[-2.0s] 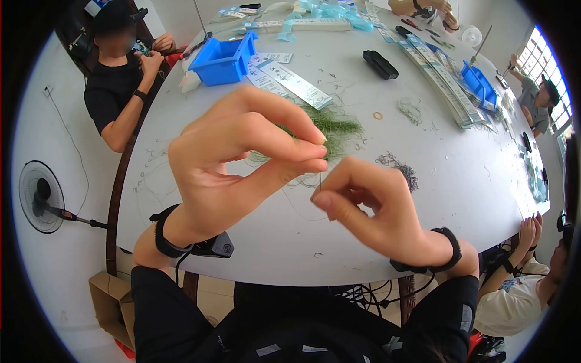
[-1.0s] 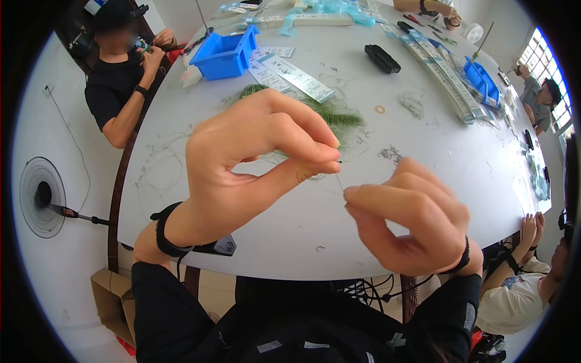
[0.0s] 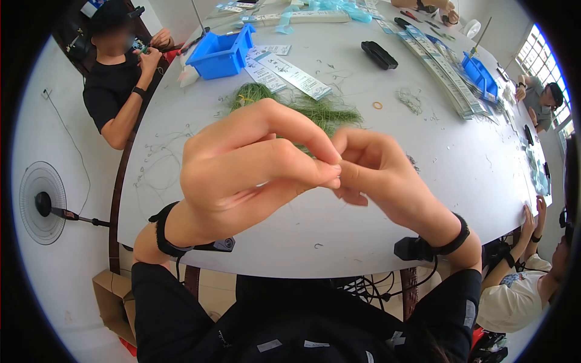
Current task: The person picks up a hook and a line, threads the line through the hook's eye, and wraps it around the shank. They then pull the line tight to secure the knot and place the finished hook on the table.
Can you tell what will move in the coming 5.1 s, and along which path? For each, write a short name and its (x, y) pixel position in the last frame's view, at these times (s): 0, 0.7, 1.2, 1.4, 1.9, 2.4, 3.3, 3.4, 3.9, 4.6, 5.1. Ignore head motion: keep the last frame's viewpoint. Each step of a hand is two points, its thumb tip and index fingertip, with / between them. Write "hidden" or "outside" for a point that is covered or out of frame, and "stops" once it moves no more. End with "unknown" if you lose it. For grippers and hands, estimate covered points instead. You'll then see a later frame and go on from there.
small dark fishing hook: (338, 170) (342, 180) (334, 168) (330, 163) (353, 189) (340, 170) (336, 153) (336, 154) (338, 162) (336, 155) (323, 139)
thin green fishing line: (341, 181) (346, 183) (321, 223) (333, 190) (356, 172) (336, 216) (360, 159) (359, 168) (369, 154) (369, 192) (353, 147)
left hand: (317, 178)/(327, 171) (311, 174)/(325, 170) (311, 177)/(320, 168) (304, 165)/(317, 160) (321, 187)/(336, 181) (320, 173)/(329, 168) (304, 149)/(315, 145) (304, 154)/(314, 148) (306, 163)/(312, 158) (309, 153)/(317, 145) (302, 144)/(300, 137)
right hand: (327, 165)/(328, 175) (364, 175)/(368, 172) (327, 190)/(334, 196) (340, 230)/(345, 219) (374, 155)/(376, 148) (349, 166)/(349, 163) (388, 170)/(389, 161) (391, 179)/(393, 176) (408, 154)/(412, 139) (392, 221)/(405, 220) (391, 147)/(393, 141)

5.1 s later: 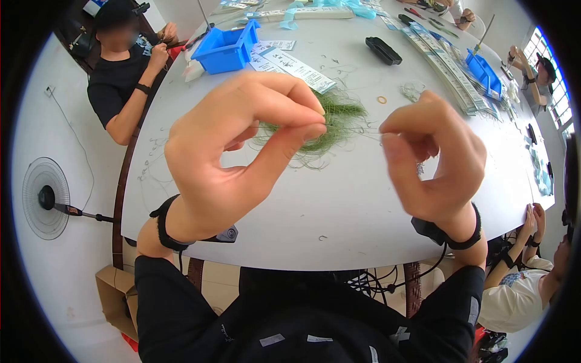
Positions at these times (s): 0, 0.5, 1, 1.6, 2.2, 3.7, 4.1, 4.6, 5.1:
small dark fishing hook: (329, 124) (324, 118) (340, 138) (349, 173) (348, 173) hidden (337, 141) (341, 148) (342, 150)
thin green fishing line: (358, 132) (344, 152) (374, 162) (379, 174) (373, 156) (355, 158) (342, 168) (362, 143) (363, 163)
left hand: (308, 129)/(307, 122) (306, 121)/(300, 116) (314, 137)/(318, 132) (319, 171)/(324, 162) (319, 172)/(317, 170) (313, 145)/(325, 143) (307, 138)/(319, 134) (311, 145)/(320, 142) (309, 141)/(319, 134)
right hand: (394, 134)/(396, 127) (383, 159)/(380, 151) (417, 172)/(427, 152) (413, 193)/(430, 176) (425, 129)/(428, 123) (336, 175)/(340, 174) (366, 183)/(361, 178) (396, 139)/(395, 133) (370, 220)/(380, 194)

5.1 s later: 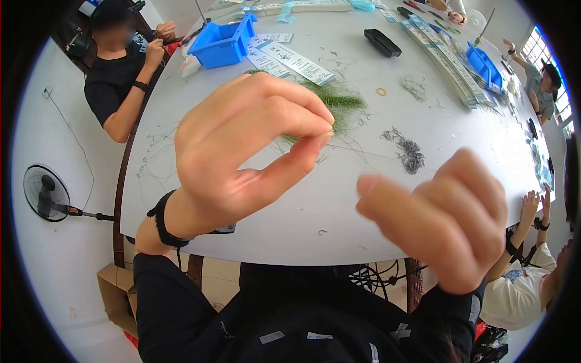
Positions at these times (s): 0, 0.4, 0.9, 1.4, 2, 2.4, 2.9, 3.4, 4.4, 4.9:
small dark fishing hook: (341, 139) (342, 141) (344, 144) (343, 150) (345, 162) (353, 177) (354, 173) (335, 138) (352, 168) (359, 183)
thin green fishing line: (363, 152) (364, 163) (363, 178) (359, 158) (377, 175) (367, 205) (362, 204) (332, 168) (333, 228) (374, 190)
left hand: (307, 131)/(316, 122) (302, 128)/(310, 117) (316, 142)/(325, 134) (313, 149)/(318, 138) (320, 157)/(316, 146) (319, 175)/(327, 162) (318, 176)/(330, 161) (303, 145)/(308, 131) (315, 156)/(325, 153) (320, 167)/(336, 169)
right hand: (371, 211)/(382, 183) (371, 183)/(379, 169) (389, 203)/(415, 189) (381, 159)/(387, 129) (408, 135)/(416, 128) (381, 172)/(395, 170) (380, 177)/(390, 176) (344, 201)/(341, 193) (330, 194)/(338, 182) (370, 133)/(374, 124)

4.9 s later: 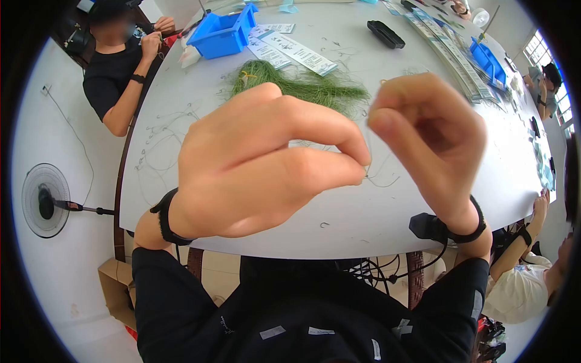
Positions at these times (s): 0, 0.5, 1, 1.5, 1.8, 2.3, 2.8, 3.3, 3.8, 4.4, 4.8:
small dark fishing hook: (366, 177) (362, 152) (360, 150) (359, 147) (362, 155) (361, 152) (361, 149) (360, 147) (353, 141) (364, 159) (337, 134)
thin green fishing line: (381, 185) (367, 186) (322, 178) (363, 191) (367, 182) (327, 152) (349, 185) (363, 152) (356, 142) (368, 148) (350, 139)
left hand: (323, 160)/(342, 162) (317, 138)/(337, 143) (310, 118)/(331, 114) (325, 138)/(338, 141) (328, 143)/(341, 144) (306, 120)/(328, 114) (311, 126)/(326, 127) (319, 146)/(337, 147) (318, 137)/(335, 135) (330, 157)/(347, 161) (321, 130)/(309, 120)
right hand: (377, 124)/(382, 114) (384, 149)/(386, 131) (349, 168)/(353, 161) (362, 107)/(354, 113) (357, 109)/(355, 117) (369, 142)/(362, 136) (336, 142)/(344, 147) (353, 123)/(357, 120) (355, 174)/(362, 165) (359, 124)/(369, 125) (318, 160)/(325, 171)

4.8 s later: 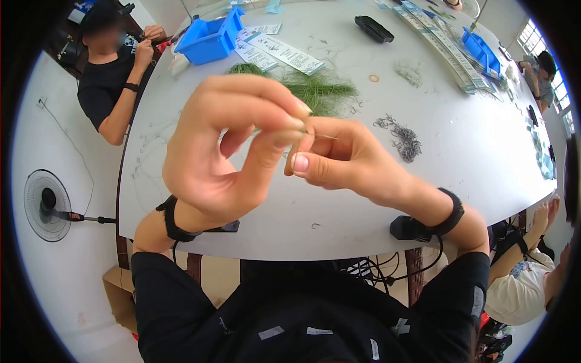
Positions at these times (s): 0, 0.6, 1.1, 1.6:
thin green fishing line: (324, 136) (354, 94) hidden hidden
left hand: (288, 129)/(274, 119) (322, 158)/(329, 156) (279, 100)/(286, 93) (283, 99)/(287, 95)
right hand: (294, 160)/(304, 171) (358, 53)/(371, 49) (355, 85)/(333, 73) (317, 124)/(318, 110)

